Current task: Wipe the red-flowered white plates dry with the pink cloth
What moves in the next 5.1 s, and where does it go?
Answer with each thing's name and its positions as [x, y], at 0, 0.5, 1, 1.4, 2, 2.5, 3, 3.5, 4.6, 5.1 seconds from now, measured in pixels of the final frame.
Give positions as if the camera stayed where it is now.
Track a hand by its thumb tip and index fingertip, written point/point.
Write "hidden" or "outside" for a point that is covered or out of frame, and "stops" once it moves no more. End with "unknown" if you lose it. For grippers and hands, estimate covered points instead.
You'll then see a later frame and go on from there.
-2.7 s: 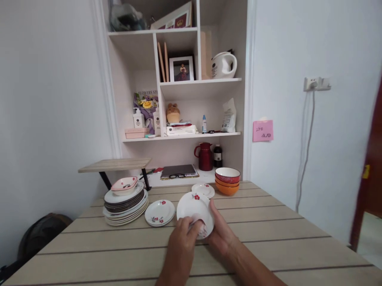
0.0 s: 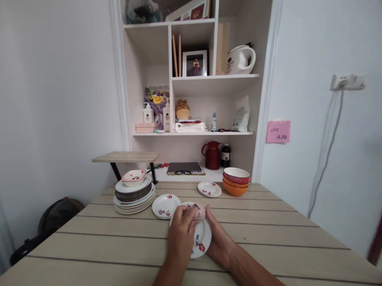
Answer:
white plate with red flowers: [190, 230] [195, 223] [202, 216] [198, 222] [203, 213] [198, 219] [200, 218] [199, 222] stops
pink cloth: [198, 214] [201, 231] [199, 227] [206, 225] [205, 222] [192, 212] [195, 212] [207, 226] [206, 223] [190, 212]
left hand: [191, 220]/[198, 208] [198, 228]/[211, 237] [193, 226]/[205, 223] [198, 228]/[207, 220] [198, 225]/[206, 220] [186, 218]/[192, 209] [188, 218]/[193, 208] [198, 229]/[207, 220] [196, 226]/[205, 218] [184, 218]/[188, 207]
right hand: [204, 206]/[186, 212] [206, 205]/[193, 211] [212, 200]/[198, 204] [207, 204]/[194, 210] [214, 198]/[199, 202] [208, 202]/[194, 206] [208, 202]/[196, 206] [207, 204]/[196, 210] [207, 204]/[197, 210] [206, 204]/[194, 207]

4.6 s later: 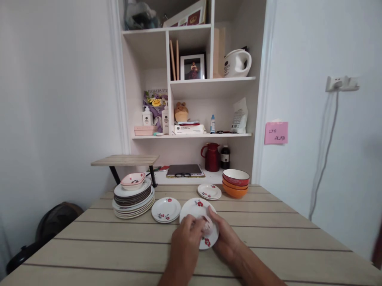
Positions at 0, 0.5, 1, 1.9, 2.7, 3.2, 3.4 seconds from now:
white plate with red flowers: [199, 224] [199, 224] [200, 225] [193, 232] [200, 222] [196, 227] [200, 223]
pink cloth: [205, 226] [190, 216] [208, 238] [185, 214] [195, 221] [188, 216] [197, 220]
left hand: [196, 230]/[204, 222] [183, 222]/[188, 211] [197, 237]/[211, 232] [179, 221]/[185, 211] [186, 227]/[194, 218] [183, 223]/[188, 213] [189, 227]/[196, 218]
right hand: [206, 208]/[197, 214] [206, 207]/[194, 210] [207, 207]/[196, 213] [202, 210]/[187, 215] [209, 205]/[195, 210] [204, 208]/[192, 211] [209, 205]/[196, 209]

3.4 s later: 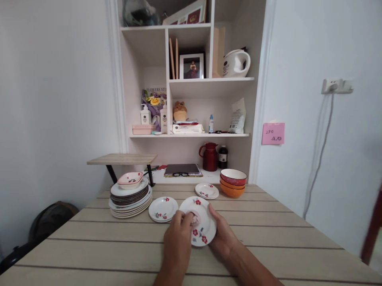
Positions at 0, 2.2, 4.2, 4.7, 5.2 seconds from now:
white plate with red flowers: [197, 222] [204, 202] [207, 210] [210, 205] [204, 209]
pink cloth: [194, 219] hidden hidden [197, 224] [196, 236]
right hand: [206, 204]/[194, 208] [213, 205]/[200, 198] [210, 199]/[208, 200] [212, 197]/[212, 197] [208, 202]/[206, 200]

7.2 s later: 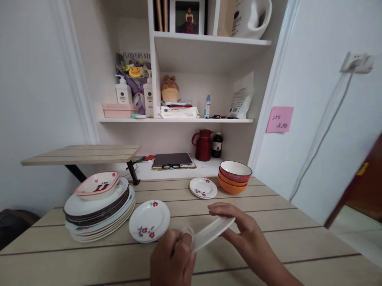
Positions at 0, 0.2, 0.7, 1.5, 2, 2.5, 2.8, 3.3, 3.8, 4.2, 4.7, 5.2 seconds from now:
white plate with red flowers: [210, 235] [207, 239] [205, 245] [209, 239] [206, 236] [209, 250] [202, 244] [205, 232] [200, 234] [198, 229] [198, 232] [197, 237]
pink cloth: [188, 236] [191, 236] [191, 242] [182, 241] [188, 236] [194, 247] [184, 242] [179, 245] [183, 225] [187, 224] [198, 236] [188, 221]
left hand: [187, 244]/[193, 236] [189, 244]/[197, 241] [200, 246]/[194, 240] [193, 236]/[189, 240] [191, 246]/[193, 239] [205, 259]/[195, 245] [198, 245]/[186, 233] [187, 228]/[184, 230] [180, 231]/[181, 221] [193, 243]/[198, 233] [192, 245]/[198, 229] [186, 236]/[195, 223]
right hand: [217, 226]/[212, 212] [214, 237]/[202, 227] [210, 239]/[206, 242] [216, 215]/[213, 217] [219, 229]/[214, 227] [210, 242]/[205, 246] [205, 245]/[206, 244] [207, 224]/[201, 218] [212, 218]/[200, 218] [214, 215]/[202, 215] [214, 215]/[202, 217] [212, 217]/[199, 218]

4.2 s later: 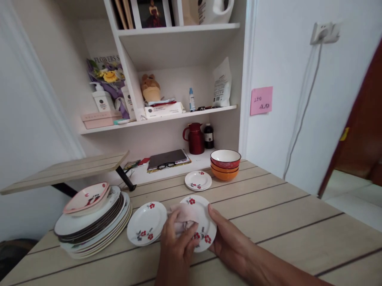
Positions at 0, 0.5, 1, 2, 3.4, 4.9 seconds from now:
white plate with red flowers: [195, 223] [195, 226] [194, 231] [190, 235] [193, 251] [196, 236]
pink cloth: [183, 220] [194, 230] [182, 218] [190, 230] [184, 223] [199, 232]
left hand: [191, 237]/[195, 226] [189, 239]/[192, 223] [181, 233]/[189, 218] [197, 249]/[202, 234] [186, 237]/[191, 233] [197, 239]/[201, 225]
right hand: [207, 206]/[197, 208] [207, 207]/[197, 210] [205, 209]/[195, 212] [204, 212]/[192, 217] [200, 216]/[185, 228] [204, 209]/[188, 220]

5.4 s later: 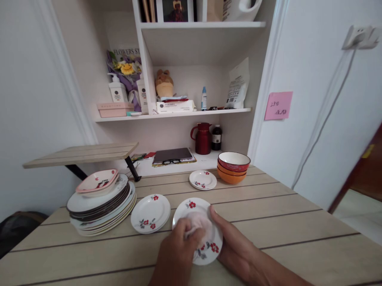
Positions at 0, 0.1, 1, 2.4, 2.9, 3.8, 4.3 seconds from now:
white plate with red flowers: [198, 231] [197, 231] [193, 238] [195, 234] [194, 234] [200, 225] [221, 201]
pink cloth: [199, 227] [206, 238] [199, 231] [199, 231] [207, 242] [186, 225] [192, 230]
left hand: [197, 236]/[198, 237] [203, 242]/[202, 246] [205, 249]/[198, 237] [182, 232]/[195, 224] [197, 239]/[202, 233] [176, 228]/[186, 222] [178, 237]/[189, 233]
right hand: [209, 207]/[192, 215] [209, 206]/[192, 216] [205, 212]/[193, 217] [208, 208]/[194, 211] [209, 208]/[192, 215] [211, 202]/[193, 209] [225, 195]/[227, 192]

